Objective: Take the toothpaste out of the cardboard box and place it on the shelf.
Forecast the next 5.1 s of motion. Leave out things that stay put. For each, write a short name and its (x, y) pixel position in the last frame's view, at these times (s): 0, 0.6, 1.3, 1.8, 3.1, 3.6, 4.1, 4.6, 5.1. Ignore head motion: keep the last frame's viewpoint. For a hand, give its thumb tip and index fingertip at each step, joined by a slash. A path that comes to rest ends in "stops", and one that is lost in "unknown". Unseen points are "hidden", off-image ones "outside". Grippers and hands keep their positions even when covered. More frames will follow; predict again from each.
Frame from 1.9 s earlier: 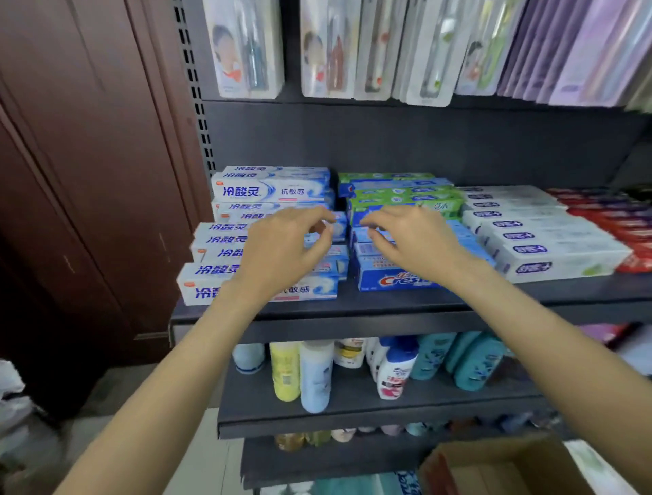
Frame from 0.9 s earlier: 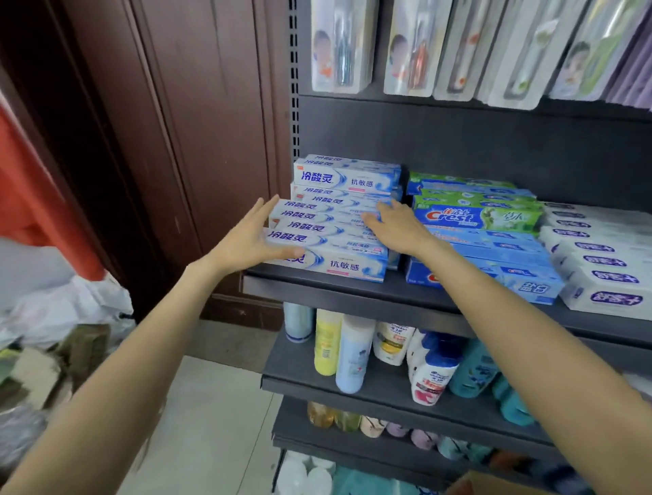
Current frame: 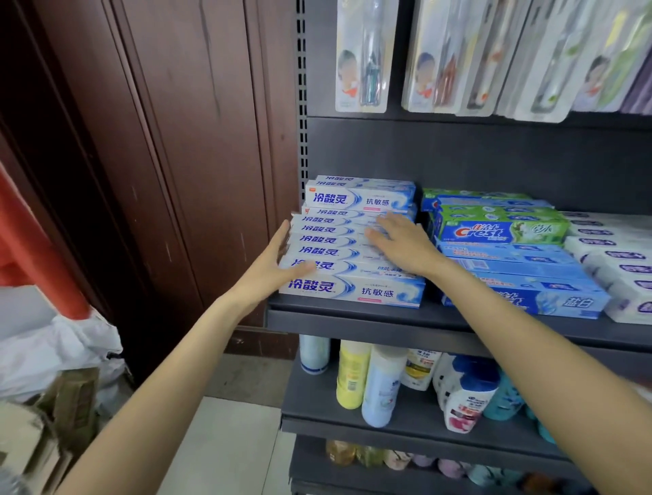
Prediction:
left hand: (320, 261)/(297, 219) (294, 212)/(312, 228) (320, 284)/(298, 227) (322, 197)/(303, 168) (332, 211)/(311, 166) (304, 184)/(292, 171) (309, 190)/(312, 177) (304, 216)/(299, 215) (305, 217)/(314, 223)
right hand: (365, 229)/(376, 214) (370, 229)/(382, 218) (369, 288)/(377, 236) (380, 205)/(411, 173) (366, 213)/(394, 176) (383, 199)/(396, 173) (390, 194)/(394, 178) (379, 232)/(389, 212) (377, 235)/(389, 223)

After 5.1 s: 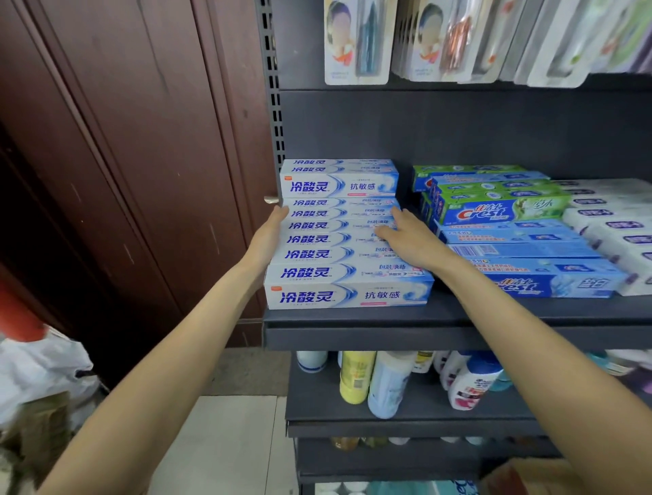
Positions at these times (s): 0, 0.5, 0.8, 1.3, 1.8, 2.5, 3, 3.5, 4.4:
stack of green Crest toothpaste boxes: (491, 196) (491, 196) (491, 196) (491, 196) (491, 196) (483, 189) (472, 190) (472, 188) (484, 191)
left hand: (291, 212)/(302, 217) (314, 222)/(316, 209) (363, 296)/(353, 254) (475, 268)/(461, 222) (519, 276)/(514, 229) (480, 207)/(441, 159) (469, 206)/(435, 165) (475, 209)/(445, 165) (507, 215)/(485, 170)
right hand: (374, 226)/(384, 210) (446, 248)/(435, 212) (433, 289)/(415, 254) (527, 287)/(520, 221) (547, 278)/(532, 241) (510, 206)/(516, 156) (495, 206)/(500, 164) (495, 208)/(500, 163) (520, 166)/(522, 172)

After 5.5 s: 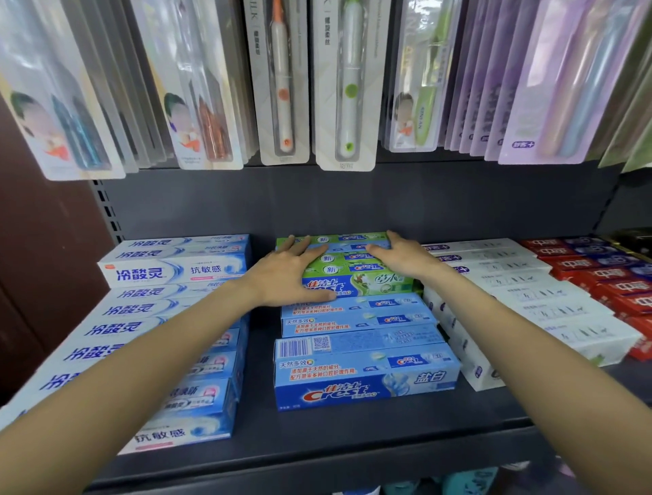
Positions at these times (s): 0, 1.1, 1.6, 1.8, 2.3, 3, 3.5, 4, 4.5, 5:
left hand: (335, 294)/(328, 241) (323, 285)/(294, 237) (305, 292)/(289, 250) (301, 287)/(289, 248) (296, 292)/(276, 244) (329, 389)/(293, 313) (329, 390)/(289, 314) (345, 393)/(315, 313) (347, 385)/(311, 311) (345, 383)/(311, 312)
right hand: (366, 241)/(387, 227) (357, 243)/(380, 229) (377, 247)/(393, 247) (377, 244)/(394, 246) (383, 258)/(388, 240) (380, 323)/(394, 316) (376, 325)/(383, 299) (399, 373)/(412, 307) (409, 374)/(402, 321) (407, 372)/(400, 322)

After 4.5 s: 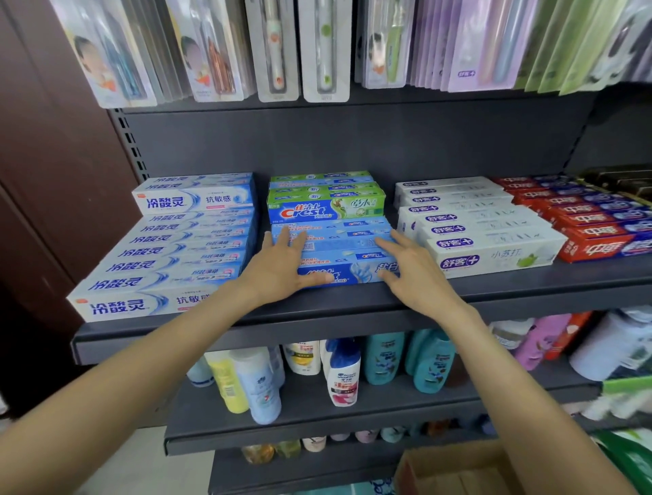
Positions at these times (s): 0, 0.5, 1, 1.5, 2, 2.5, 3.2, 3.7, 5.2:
row of blue Crest toothpaste boxes: (338, 252) (336, 251) (313, 256) stops
left hand: (331, 275)/(304, 227) (329, 275)/(304, 227) (408, 258)/(409, 228) (466, 215)/(440, 193) (473, 218)/(444, 210) (465, 214)/(427, 195) (501, 255)/(465, 204) (501, 255)/(464, 204) (496, 255)/(457, 204)
right hand: (379, 268)/(376, 232) (377, 267)/(374, 233) (489, 266)/(472, 252) (553, 221)/(544, 208) (498, 206)/(493, 187) (483, 204)/(480, 190) (463, 188)/(458, 178) (464, 182)/(458, 175) (481, 202)/(483, 192)

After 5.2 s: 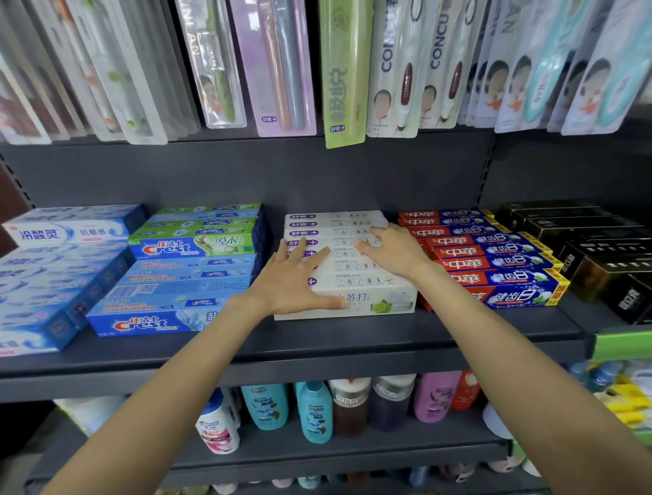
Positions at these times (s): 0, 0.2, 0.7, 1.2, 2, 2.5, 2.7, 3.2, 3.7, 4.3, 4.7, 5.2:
row of red and blue toothpaste boxes: (477, 256) (477, 256) (477, 256) (477, 256) (475, 257) (468, 255) (466, 255) (465, 254) (455, 255) (459, 254) (467, 253) (468, 252)
left hand: (346, 304)/(327, 244) (345, 302)/(323, 243) (346, 301)/(316, 242) (347, 301)/(320, 244) (484, 294)/(491, 254) (503, 294)/(489, 266) (503, 294)/(488, 267) (498, 292)/(482, 263) (495, 291)/(478, 258) (493, 293)/(471, 259) (502, 298)/(474, 248) (505, 295)/(492, 249)
right hand: (355, 242)/(371, 230) (356, 240)/(371, 227) (357, 239)/(369, 225) (359, 237)/(368, 225) (541, 262)/(537, 241) (500, 246)/(497, 232) (498, 246)/(492, 231) (495, 228)/(490, 215) (463, 218)/(467, 213) (486, 229)/(487, 210) (505, 291)/(529, 239) (512, 286)/(522, 243)

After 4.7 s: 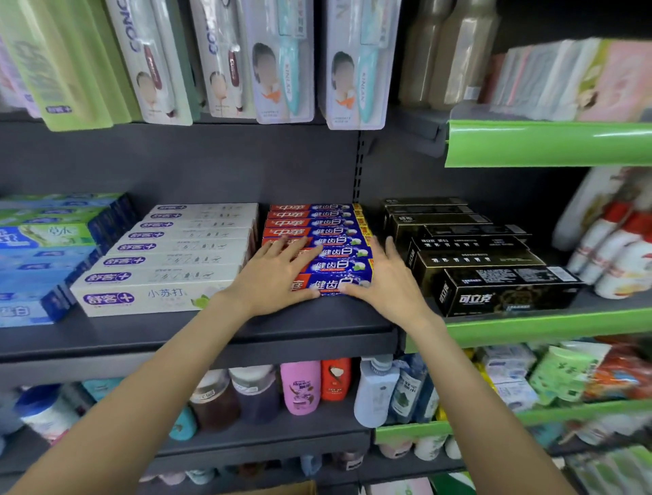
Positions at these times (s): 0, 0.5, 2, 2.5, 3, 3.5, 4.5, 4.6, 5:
right hand: (337, 286)/(372, 234) (346, 280)/(367, 239) (338, 209)/(347, 219) (337, 208)/(346, 215) (341, 239)/(351, 223) (339, 248)/(350, 229) (349, 238)/(361, 224) (342, 270)/(358, 245) (343, 283)/(366, 238)

